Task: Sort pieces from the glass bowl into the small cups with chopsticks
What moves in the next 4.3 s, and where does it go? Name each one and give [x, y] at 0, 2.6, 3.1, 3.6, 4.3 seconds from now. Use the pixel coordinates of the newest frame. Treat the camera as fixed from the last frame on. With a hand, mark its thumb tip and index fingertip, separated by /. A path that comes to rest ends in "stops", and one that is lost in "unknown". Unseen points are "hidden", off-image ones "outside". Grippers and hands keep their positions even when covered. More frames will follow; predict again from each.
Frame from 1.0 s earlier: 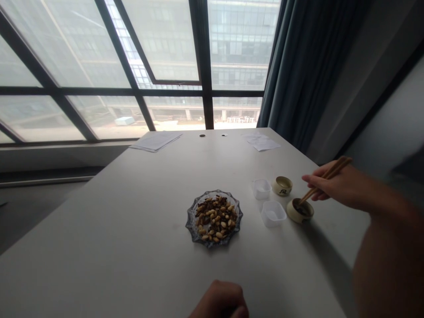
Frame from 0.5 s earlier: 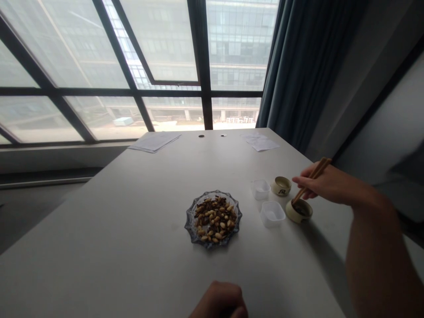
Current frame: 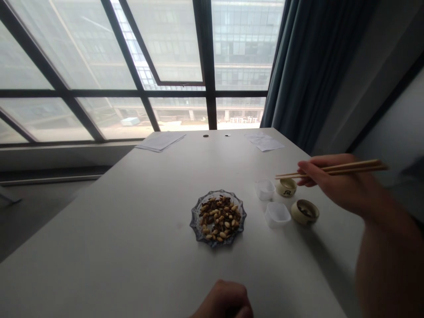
pair of wooden chopsticks: [331, 170] [337, 175] [251, 213] [242, 214] [240, 212]
right hand: [296, 165]/[296, 175] [308, 173]/[311, 181] [230, 217]/[236, 230] [223, 216]/[231, 229] [223, 212]/[229, 227]

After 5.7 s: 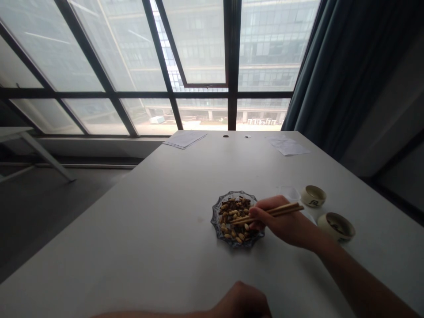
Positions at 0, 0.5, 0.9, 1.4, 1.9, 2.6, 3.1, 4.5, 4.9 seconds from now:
pair of wooden chopsticks: [266, 215] [330, 205] [390, 196] [279, 221] [273, 217] [260, 223] [258, 217] [344, 190] [382, 186]

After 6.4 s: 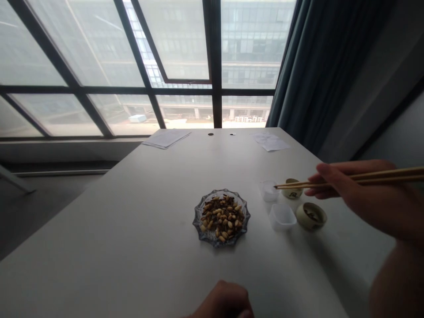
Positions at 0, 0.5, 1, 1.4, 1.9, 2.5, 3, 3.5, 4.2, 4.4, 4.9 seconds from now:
pair of wooden chopsticks: [350, 180] [344, 182] [331, 181] [315, 190] [259, 209] [260, 210] [364, 184] [327, 184] [258, 209] [254, 212] [248, 217]
right hand: [313, 167]/[310, 178] [315, 176]/[324, 188] [303, 174]/[312, 185] [276, 182]/[275, 196] [237, 206]/[244, 220] [238, 206]/[245, 222] [326, 180]/[330, 187] [303, 185]/[311, 190] [237, 207]/[241, 220] [232, 212]/[238, 226] [229, 214]/[235, 229]

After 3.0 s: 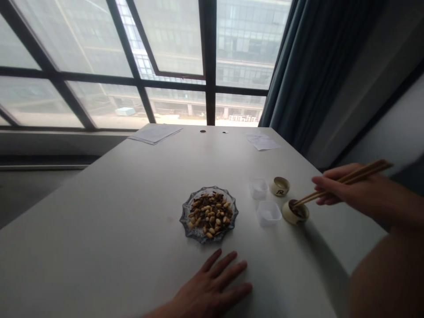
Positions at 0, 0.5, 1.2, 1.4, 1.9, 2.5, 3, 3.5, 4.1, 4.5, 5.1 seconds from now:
pair of wooden chopsticks: [342, 183] [311, 183] [244, 206] [241, 209] [235, 213] [332, 187] [322, 184] [333, 176] [238, 216] [237, 215] [232, 217]
left hand: [231, 307]/[251, 288] [229, 297]/[250, 287] outside/[251, 291] [234, 313]/[250, 291] [233, 308]/[250, 291] [234, 313]/[250, 290] [231, 309]/[249, 289] [231, 308]/[250, 289] [235, 307]/[250, 291] [234, 304]/[251, 290] [234, 300]/[251, 290]
right hand: [309, 179]/[312, 185] [289, 183]/[296, 188] [223, 203]/[227, 217] [219, 209]/[225, 223] [215, 211]/[222, 226] [308, 176]/[307, 186] [298, 183]/[302, 188] [297, 171]/[297, 180] [218, 213]/[224, 229] [218, 211]/[223, 227] [215, 215]/[220, 228]

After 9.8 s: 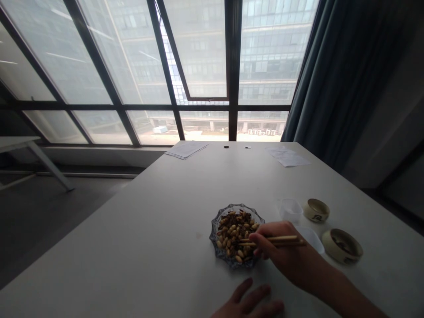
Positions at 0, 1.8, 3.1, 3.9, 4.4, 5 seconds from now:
pair of wooden chopsticks: [272, 241] [397, 215] [375, 211] [277, 238] [278, 233] [271, 239]
right hand: [250, 233]/[259, 255] [353, 204]/[357, 212] [340, 205]/[350, 217] [256, 227]/[264, 251] [254, 226]/[259, 243] [250, 232]/[254, 250]

